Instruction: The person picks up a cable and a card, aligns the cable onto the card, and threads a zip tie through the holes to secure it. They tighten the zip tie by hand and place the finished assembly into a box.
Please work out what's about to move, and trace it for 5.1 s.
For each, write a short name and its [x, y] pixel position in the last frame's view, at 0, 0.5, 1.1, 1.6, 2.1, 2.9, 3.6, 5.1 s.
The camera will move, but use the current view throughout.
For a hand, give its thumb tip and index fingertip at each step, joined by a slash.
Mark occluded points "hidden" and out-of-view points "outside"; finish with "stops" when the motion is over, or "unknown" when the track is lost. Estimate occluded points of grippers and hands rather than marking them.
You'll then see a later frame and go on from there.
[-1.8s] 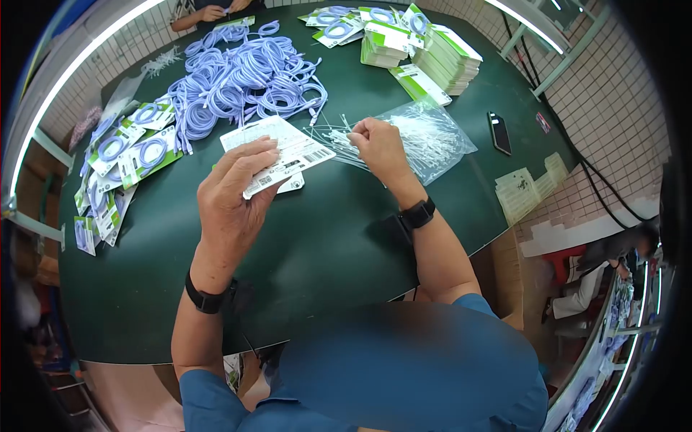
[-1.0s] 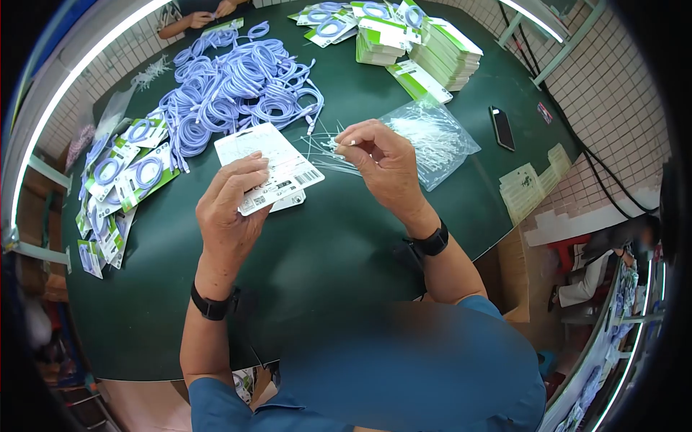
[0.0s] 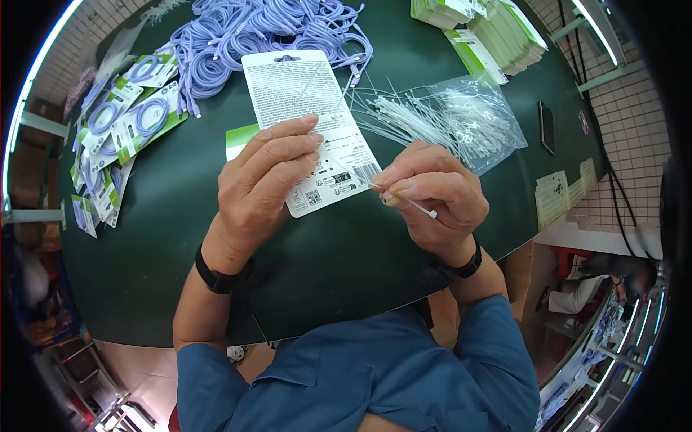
green and white packaging card: [308, 132] [310, 132] [314, 136] [315, 138] [308, 138] [314, 145] [391, 226] [332, 187]
coiled lavender cable: hidden hidden hidden hidden hidden hidden [385, 246] [332, 212]
white zip tie: [404, 198] [412, 200] [404, 189] [401, 206] [404, 205] [373, 201] [392, 200] hidden
left hand: [316, 164]/[311, 157] [316, 164]/[312, 159] [327, 171]/[320, 163] [337, 178]/[328, 169] [332, 182]/[323, 172] [338, 187]/[331, 178] [365, 233]/[364, 222] [325, 172]/[324, 143]
right hand: [383, 195]/[399, 186] [387, 196]/[404, 190] [382, 185]/[402, 178] [379, 196]/[398, 197] [384, 205]/[398, 200] [366, 191]/[365, 194] [388, 225]/[390, 220] [351, 179]/[351, 185]

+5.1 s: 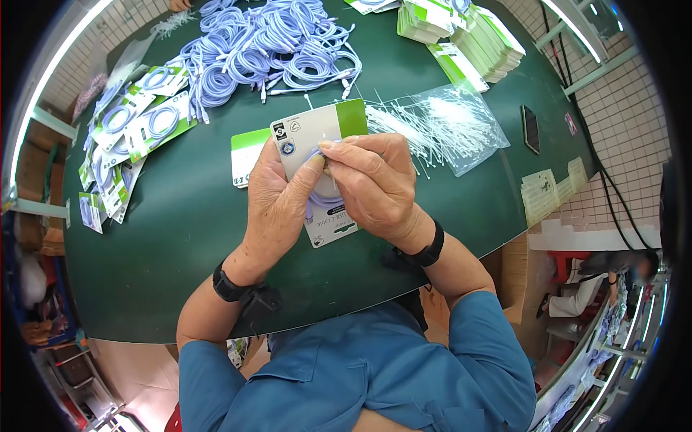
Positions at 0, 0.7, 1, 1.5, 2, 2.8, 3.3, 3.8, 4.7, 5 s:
green and white packaging card: [322, 171] [323, 165] [324, 167] [326, 171] [339, 185] [338, 182] [339, 183] [338, 181] [354, 194] [357, 199]
coiled lavender cable: [322, 192] [331, 171] [331, 171] [330, 173] [343, 188] [340, 186] [340, 187] [337, 190] [357, 204] [361, 209]
white zip tie: hidden [331, 181] [328, 183] [326, 203] [353, 151] [349, 177] [347, 177] [344, 171] [359, 192] [364, 195]
right hand: [339, 165]/[337, 166] [330, 202]/[343, 206] [326, 217]/[342, 219] [327, 200]/[333, 200] [351, 153]/[357, 144] [353, 178]/[352, 172] [356, 173]/[348, 165] [352, 164]/[347, 160] [365, 161]/[351, 163] [369, 162]/[360, 164]

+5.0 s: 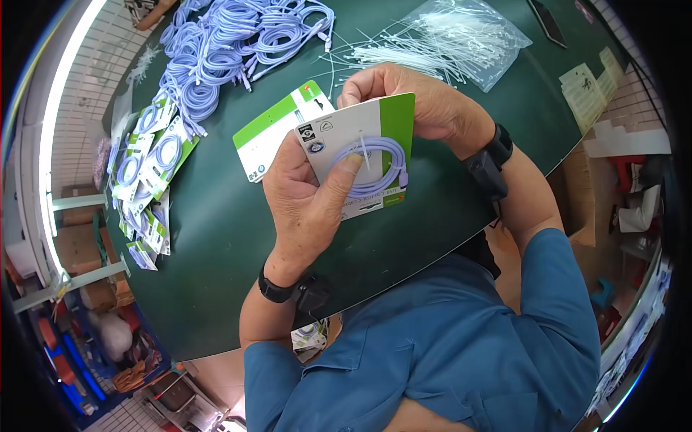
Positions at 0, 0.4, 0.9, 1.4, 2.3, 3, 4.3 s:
green and white packaging card: [359, 158] [363, 162] [354, 178] [307, 150] [320, 106] [308, 111] [314, 137]
coiled lavender cable: [368, 168] [372, 173] [363, 187] [308, 147] [318, 97] [305, 101] [314, 130]
white zip tie: [364, 151] [361, 146] hidden hidden [302, 64] [295, 72] [289, 101]
left hand: [354, 160]/[334, 123] [359, 165]/[336, 125] [350, 160]/[323, 138] [278, 120]/[268, 110] [329, 139]/[289, 107] [334, 135]/[323, 118] [276, 145]/[247, 112]
right hand: [351, 112]/[350, 116] [337, 114]/[353, 110] [332, 97]/[353, 94] [320, 132]/[313, 119] [331, 92]/[320, 87] [328, 103]/[320, 109] [322, 115]/[326, 107]

